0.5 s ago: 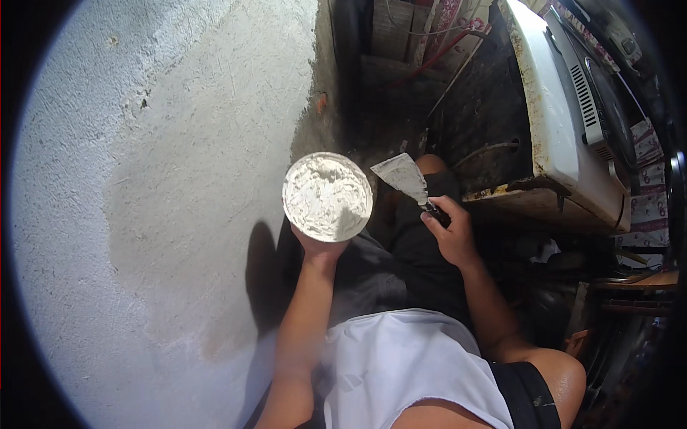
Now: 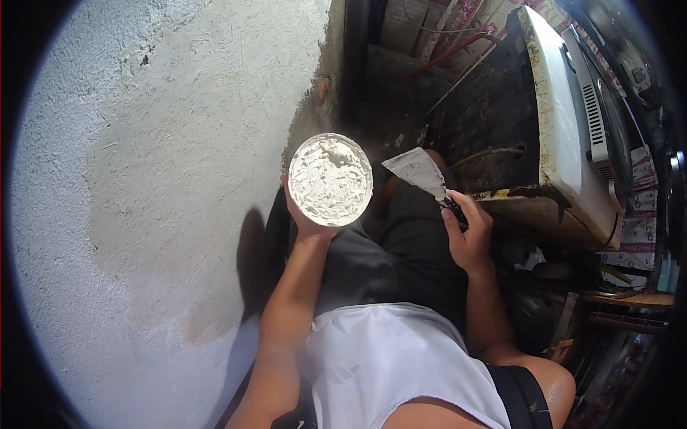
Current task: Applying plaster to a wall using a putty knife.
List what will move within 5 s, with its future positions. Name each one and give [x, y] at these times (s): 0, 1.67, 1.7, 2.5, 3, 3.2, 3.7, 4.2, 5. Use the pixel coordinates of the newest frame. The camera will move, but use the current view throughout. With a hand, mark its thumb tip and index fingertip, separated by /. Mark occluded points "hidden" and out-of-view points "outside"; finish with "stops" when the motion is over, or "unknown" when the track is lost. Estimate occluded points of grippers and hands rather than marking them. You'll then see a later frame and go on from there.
round white tub of plaster: [331, 180] [333, 180] [333, 179] [337, 180] [334, 179] [335, 177] [332, 178] [317, 173] [300, 220]
metal putty knife with black handle: [426, 178] [371, 204] [370, 204] [364, 196] [361, 196] [362, 195] [357, 196] [360, 187] [347, 64]
left hand: [284, 176]/[322, 150] [282, 182]/[328, 155] [282, 183]/[328, 155] [293, 190]/[332, 161] [291, 186]/[330, 162] [292, 184]/[332, 159] [287, 185]/[330, 160] [276, 179]/[313, 151] [273, 214]/[310, 199]
right hand: [448, 209]/[452, 193] [398, 217]/[400, 207] [396, 217]/[399, 207] [386, 216]/[389, 210] [382, 222]/[388, 207] [381, 219]/[384, 210] [380, 220]/[382, 210] [380, 214]/[377, 207] [351, 91]/[351, 87]

